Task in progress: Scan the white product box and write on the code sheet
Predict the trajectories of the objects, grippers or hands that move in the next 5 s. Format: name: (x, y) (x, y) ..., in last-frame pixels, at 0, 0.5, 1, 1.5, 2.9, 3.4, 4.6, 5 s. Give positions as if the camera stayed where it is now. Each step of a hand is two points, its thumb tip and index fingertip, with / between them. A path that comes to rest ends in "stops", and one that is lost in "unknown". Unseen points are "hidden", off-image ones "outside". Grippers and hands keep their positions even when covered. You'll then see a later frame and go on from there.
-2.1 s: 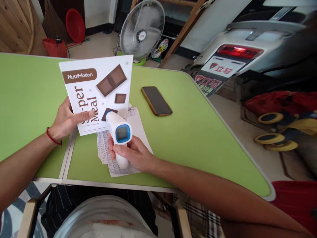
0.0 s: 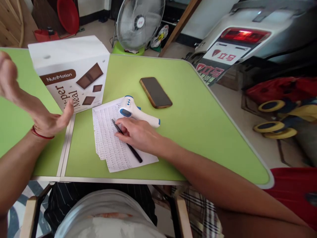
black pen: (127, 141) (138, 132) (146, 122) (139, 123) (140, 124) stops
left hand: (85, 116)/(71, 72) (100, 137)/(104, 134) (100, 141)/(105, 136) stops
right hand: (117, 134)/(116, 130) (117, 124)/(117, 116) (117, 125)/(118, 123) (114, 128)/(117, 130) (116, 128)/(119, 131) stops

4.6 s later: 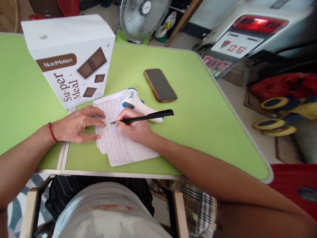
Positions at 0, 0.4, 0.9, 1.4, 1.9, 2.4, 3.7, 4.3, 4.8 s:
black pen: (143, 118) (143, 118) (144, 117) (144, 117) (143, 119) (143, 118) (146, 117) (129, 135) (126, 137)
right hand: (118, 122)/(120, 125) (118, 122)/(121, 125) (119, 120)/(121, 123) (118, 122)/(121, 125) (118, 125)/(120, 126) (118, 124)/(121, 126) (118, 122)/(121, 123) (119, 122)/(112, 125) (133, 113)/(132, 100)

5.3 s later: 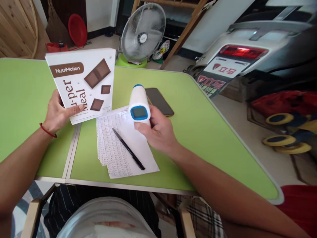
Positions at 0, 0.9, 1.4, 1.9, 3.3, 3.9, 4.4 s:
white NutriMotion product box: (84, 85) (96, 93) (98, 94) (99, 94) (99, 94) (98, 94) (86, 86)
white and blue thermometer-style scanner: (141, 109) (122, 132) (122, 133) (122, 133) (121, 134) (121, 134) (130, 117)
left hand: (86, 108)/(74, 93) (96, 117)/(90, 105) (96, 118)/(90, 103) (96, 118)/(90, 103) (96, 119)/(89, 103) (96, 119)/(89, 103) (88, 111)/(77, 94)
right hand: (133, 124)/(133, 114) (114, 146)/(115, 142) (113, 147)/(115, 143) (113, 147)/(114, 143) (113, 150)/(114, 145) (113, 150)/(114, 143) (131, 130)/(127, 116)

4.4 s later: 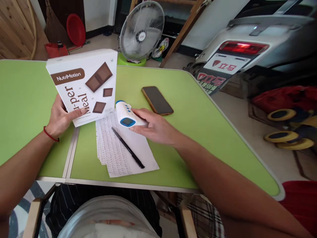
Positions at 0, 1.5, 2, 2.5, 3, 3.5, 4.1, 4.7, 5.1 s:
white and blue thermometer-style scanner: (129, 116) (141, 118) stops
black pen: (128, 147) (139, 133) (145, 132) (140, 126) stops
left hand: (87, 111)/(75, 94) (105, 138)/(108, 135) (105, 142)/(109, 139) stops
right hand: (130, 129)/(126, 116) (125, 127)/(122, 118) (120, 131)/(119, 130) (116, 133)/(115, 133) stops

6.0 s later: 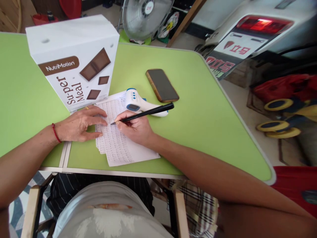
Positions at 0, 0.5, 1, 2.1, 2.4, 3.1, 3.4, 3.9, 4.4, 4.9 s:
white and blue thermometer-style scanner: (143, 104) (143, 104) (143, 104) (143, 104) (143, 104) (143, 104) (143, 104) (143, 104) (137, 102) (146, 90)
black pen: (143, 114) (141, 115) (142, 114) (142, 114) (143, 114) (146, 114) (144, 115) (132, 133) (129, 133) (129, 133)
left hand: (103, 133)/(107, 128) (103, 133)/(108, 127) (103, 133)/(107, 128) (103, 133)/(107, 128) (103, 133)/(107, 127) (103, 133)/(107, 127) (103, 133)/(107, 128) (86, 104)/(71, 91) (83, 96)/(79, 75) (82, 100)/(69, 80)
right hand: (117, 124)/(116, 124) (116, 125)/(115, 126) (117, 124)/(116, 126) (117, 125)/(116, 126) (117, 125)/(117, 126) (119, 123)/(118, 124) (118, 124)/(117, 126) (125, 120)/(116, 122) (142, 111)/(138, 98) (133, 111)/(133, 101)

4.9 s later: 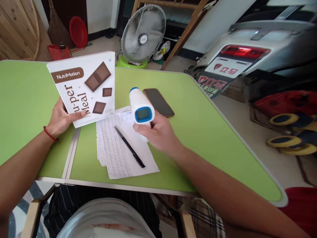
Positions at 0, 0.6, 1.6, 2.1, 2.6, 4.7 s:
white NutriMotion product box: (85, 88) (99, 97) (102, 100) (102, 100) (102, 100) hidden
white and blue thermometer-style scanner: (142, 109) (121, 137) (122, 140) (122, 140) (121, 140) (140, 118)
left hand: (88, 115)/(78, 98) (96, 122)/(91, 109) (98, 123)/(91, 110) stops
right hand: (132, 126)/(132, 117) (114, 148)/(115, 144) (112, 150)/(113, 149) (113, 152)/(114, 150) (112, 151)/(114, 149) (124, 136)/(124, 132)

